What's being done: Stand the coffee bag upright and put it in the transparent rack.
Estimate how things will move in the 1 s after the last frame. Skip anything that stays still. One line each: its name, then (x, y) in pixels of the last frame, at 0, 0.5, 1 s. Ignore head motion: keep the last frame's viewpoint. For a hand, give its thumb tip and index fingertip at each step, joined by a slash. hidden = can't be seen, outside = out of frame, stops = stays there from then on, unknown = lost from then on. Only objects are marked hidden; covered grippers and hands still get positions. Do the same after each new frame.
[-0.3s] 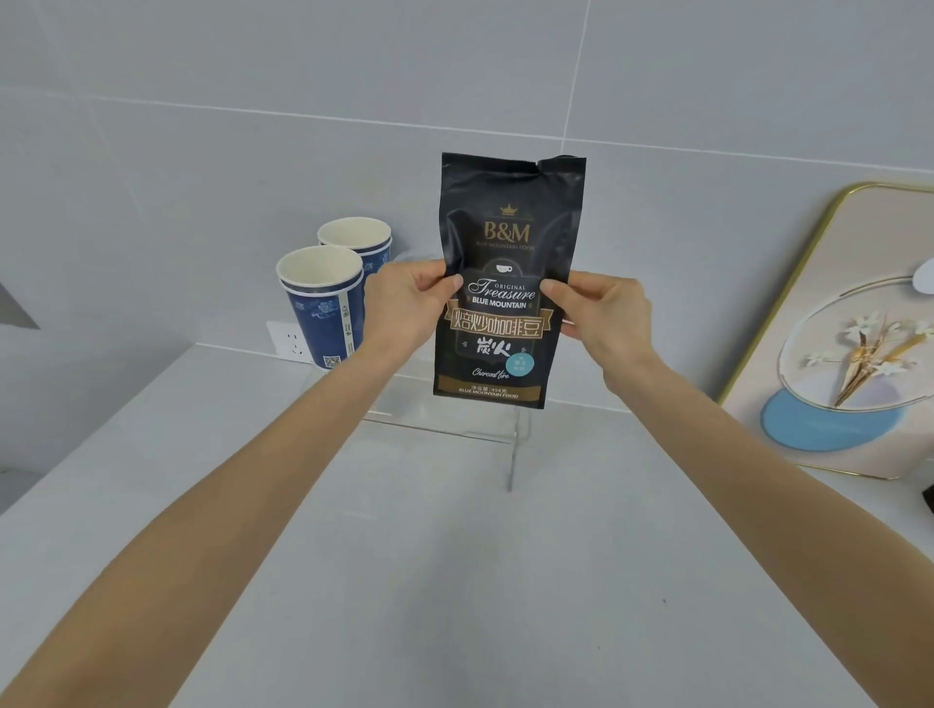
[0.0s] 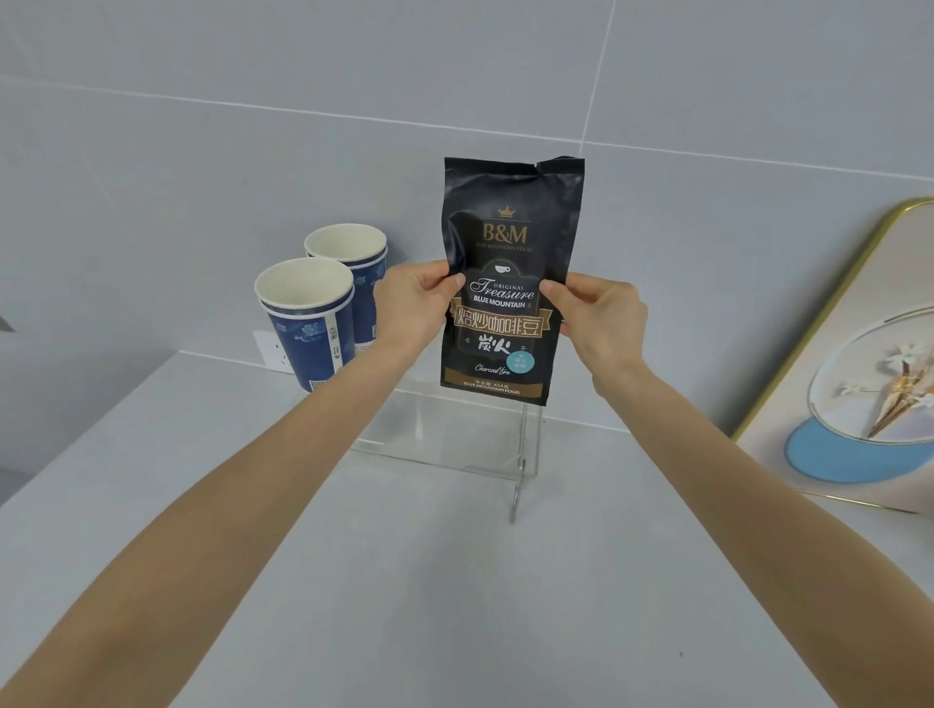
right hand: (548, 274)/(543, 280) (549, 273)/(542, 285) (546, 288)/(544, 310)

